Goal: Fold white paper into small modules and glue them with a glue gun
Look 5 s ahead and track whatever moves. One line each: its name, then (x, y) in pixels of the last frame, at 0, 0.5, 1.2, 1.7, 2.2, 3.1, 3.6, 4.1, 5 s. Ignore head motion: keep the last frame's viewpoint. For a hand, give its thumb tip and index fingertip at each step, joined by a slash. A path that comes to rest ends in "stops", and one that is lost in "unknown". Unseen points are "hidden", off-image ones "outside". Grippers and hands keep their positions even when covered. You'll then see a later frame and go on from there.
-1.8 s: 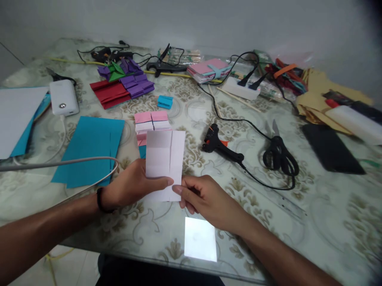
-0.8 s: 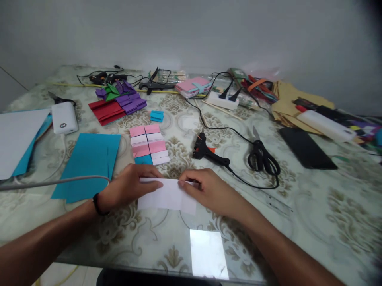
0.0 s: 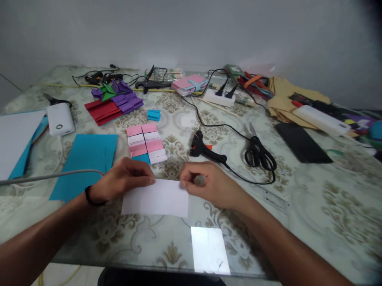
white paper sheet with creases: (156, 198) (167, 201) (161, 201) (164, 205) (185, 190) (173, 203) (164, 165) (166, 178) (168, 185)
left hand: (157, 181)/(153, 188) (164, 186)/(161, 192) (158, 184)/(159, 190) (158, 192)/(159, 195) (154, 175)/(149, 179) (165, 195)/(167, 180) (153, 166)/(144, 161) (159, 174)/(164, 170) (158, 180)/(163, 178)
right hand: (183, 184)/(186, 189) (174, 185)/(175, 187) (184, 188)/(184, 190) (171, 191)/(171, 194) (188, 180)/(191, 182) (170, 184)/(177, 187) (176, 174)/(178, 170) (176, 174)/(171, 170) (182, 180)/(173, 176)

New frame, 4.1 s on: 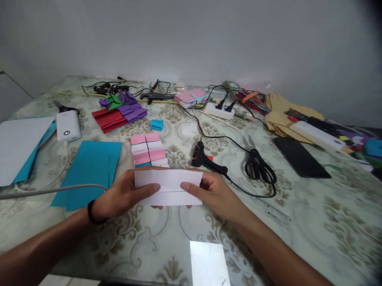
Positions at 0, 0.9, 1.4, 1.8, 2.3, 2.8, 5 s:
white paper sheet with creases: (169, 188) (172, 195) (164, 182) (164, 215) (162, 223) (163, 222) (162, 216)
left hand: (163, 184)/(167, 179) (162, 190)/(167, 188) (157, 174)/(151, 161) (168, 203)/(167, 202) (168, 203)/(164, 212) (170, 203)/(168, 211) (171, 202)/(171, 211)
right hand: (179, 184)/(173, 180) (186, 191)/(177, 187) (174, 192)/(173, 192) (171, 196)/(175, 197) (166, 199)/(177, 210) (165, 199)/(181, 211) (165, 199)/(177, 215)

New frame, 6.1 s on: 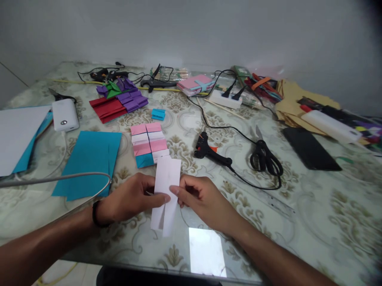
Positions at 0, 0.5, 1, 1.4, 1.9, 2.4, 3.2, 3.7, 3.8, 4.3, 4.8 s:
white paper sheet with creases: (166, 195) (166, 188) (167, 180) (166, 177) (166, 172) (162, 168) (163, 188) (168, 199) (169, 200) (170, 197) (179, 201)
left hand: (171, 198)/(173, 203) (171, 199)/(171, 206) (170, 193)/(169, 202) (168, 187)/(168, 199) (168, 188)/(167, 199) (166, 184)/(166, 191) (164, 177)/(158, 182) (165, 191)/(165, 195) (164, 191)/(166, 196) (159, 190)/(162, 196) (167, 195)/(167, 202)
right hand: (167, 188)/(182, 201) (168, 186)/(182, 200) (164, 190)/(176, 202) (164, 191)/(180, 205) (163, 191)/(179, 205) (167, 192)/(178, 210) (174, 186)/(181, 194) (176, 191)/(174, 195) (177, 194)/(175, 196) (183, 195)/(181, 197) (192, 182)/(188, 183)

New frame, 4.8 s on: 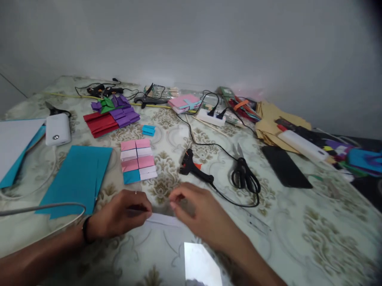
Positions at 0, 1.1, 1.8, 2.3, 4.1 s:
white paper sheet with creases: (162, 220) (165, 212) (156, 214) (157, 216) (152, 233)
left hand: (151, 214)/(150, 221) (144, 194)/(144, 196) (147, 204)/(144, 213) (152, 210)/(152, 217) (156, 214)/(156, 217)
right hand: (174, 202)/(171, 203) (174, 207)/(174, 210) (185, 208)/(184, 212) (168, 211)/(167, 214) (155, 211)/(161, 214)

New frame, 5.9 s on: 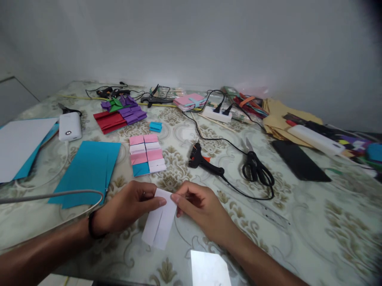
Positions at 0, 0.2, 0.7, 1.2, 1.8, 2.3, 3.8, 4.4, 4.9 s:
white paper sheet with creases: (160, 219) (158, 213) (158, 219) (156, 227) (155, 225) (155, 220) (161, 201) (163, 203) (171, 204)
left hand: (165, 197)/(146, 210) (164, 192)/(150, 207) (165, 198)/(151, 211) (166, 204)/(148, 215) (167, 205)/(150, 218) (166, 205)/(158, 212) (164, 201)/(158, 195) (164, 199)/(162, 203) (170, 198)/(169, 206)
right hand: (168, 194)/(176, 205) (164, 200)/(177, 211) (169, 198)/(181, 216) (167, 201)/(173, 211) (167, 203)/(172, 213) (169, 197)/(176, 209) (161, 214)/(169, 215) (164, 204)/(169, 201) (173, 195)/(177, 204)

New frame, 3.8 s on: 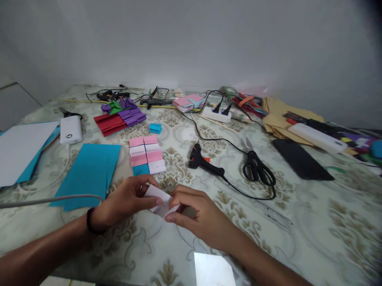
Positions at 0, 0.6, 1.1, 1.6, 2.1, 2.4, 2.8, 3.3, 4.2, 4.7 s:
white paper sheet with creases: (162, 203) (163, 205) (171, 206) (174, 194) (169, 198) (169, 199) (164, 210) (170, 216) stops
left hand: (164, 202)/(158, 196) (164, 200)/(162, 205) (170, 199)/(170, 207) (175, 196)/(168, 205) (175, 197)/(171, 204) (171, 195)/(166, 209) (171, 203)/(155, 217) (172, 207)/(156, 225) (173, 202)/(156, 222) (173, 203)/(159, 225)
right hand: (162, 215)/(169, 216) (164, 205)/(169, 202) (173, 196)/(177, 205) (172, 201)/(181, 212) (172, 202)/(184, 213) (171, 203)/(186, 213) (176, 202)/(186, 215) (175, 202)/(190, 219) (178, 201)/(188, 215) (179, 208)/(189, 223)

